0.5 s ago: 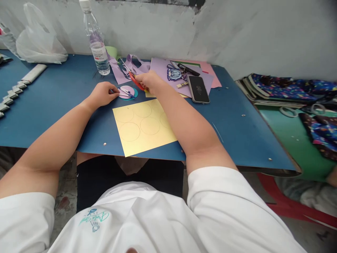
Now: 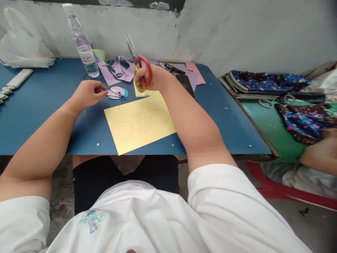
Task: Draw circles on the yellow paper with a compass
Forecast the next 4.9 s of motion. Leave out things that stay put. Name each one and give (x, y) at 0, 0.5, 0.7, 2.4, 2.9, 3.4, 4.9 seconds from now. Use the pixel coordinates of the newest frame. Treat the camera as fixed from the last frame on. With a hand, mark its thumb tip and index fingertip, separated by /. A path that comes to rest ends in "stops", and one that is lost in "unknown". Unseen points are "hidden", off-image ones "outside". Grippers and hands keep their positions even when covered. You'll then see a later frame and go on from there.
scissors with red and yellow handles: (139, 65) (183, 80) (178, 85) (197, 76) (181, 81) (172, 83) hidden
yellow paper with several drawn circles: (139, 124) (144, 124) (146, 126) (145, 82) (138, 84) (133, 98) (139, 104)
left hand: (109, 92)/(106, 94) (121, 119)/(117, 110) (124, 121)/(120, 109) unknown
right hand: (128, 72)/(131, 74) (161, 89)/(170, 92) (164, 85)/(163, 88) (180, 72)/(185, 82) (159, 90)/(171, 94) (156, 92)/(164, 96) unknown

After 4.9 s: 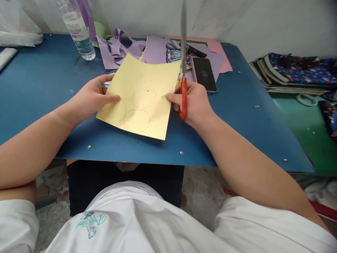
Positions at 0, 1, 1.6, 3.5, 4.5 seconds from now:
scissors with red and yellow handles: hidden (218, 58) (215, 57) hidden (212, 63)
yellow paper with several drawn circles: (141, 97) (153, 78) (148, 104) (148, 99) (144, 100)
left hand: (124, 98)/(121, 79) (121, 85)/(113, 66) (122, 92)/(117, 76) (124, 94)/(118, 78) (127, 103)/(125, 87)

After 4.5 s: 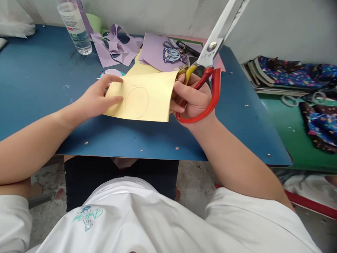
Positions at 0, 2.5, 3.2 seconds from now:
scissors with red and yellow handles: (206, 62) (180, 86) (179, 86)
yellow paper with several drawn circles: (141, 96) (145, 90) (155, 89)
left hand: (125, 99)/(122, 84) (134, 136)/(144, 101) (138, 132)/(143, 113)
right hand: (169, 82)/(177, 86) (137, 107)/(161, 99) (139, 108)/(161, 97)

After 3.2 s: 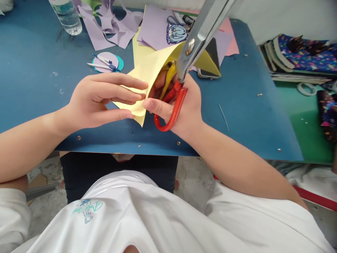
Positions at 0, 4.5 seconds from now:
yellow paper with several drawn circles: (153, 74) (124, 37)
left hand: (133, 127)/(139, 105) (96, 40)/(88, 32)
right hand: (133, 98)/(161, 84) (180, 86)/(192, 81)

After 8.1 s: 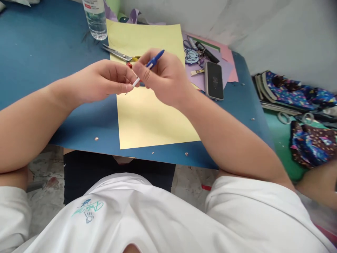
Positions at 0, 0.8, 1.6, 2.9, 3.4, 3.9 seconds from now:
blue and white drawing compass: (148, 67) (134, 80) (136, 81) (136, 80) (136, 84) (127, 87)
left hand: (138, 94)/(131, 94) (139, 94)/(133, 95) (140, 94)/(135, 94) (141, 94)/(135, 93) (137, 98)/(138, 87) (123, 88)/(128, 81)
right hand: (123, 62)/(139, 78) (123, 62)/(136, 73) (128, 65)/(128, 72) unknown

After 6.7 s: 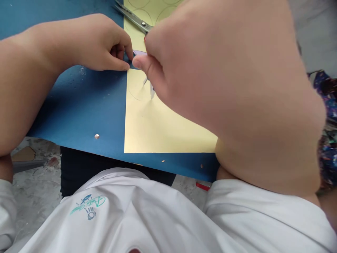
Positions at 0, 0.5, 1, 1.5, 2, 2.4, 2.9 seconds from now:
blue and white drawing compass: hidden (142, 69) (145, 62) (147, 56) (151, 76) (137, 68) (147, 57)

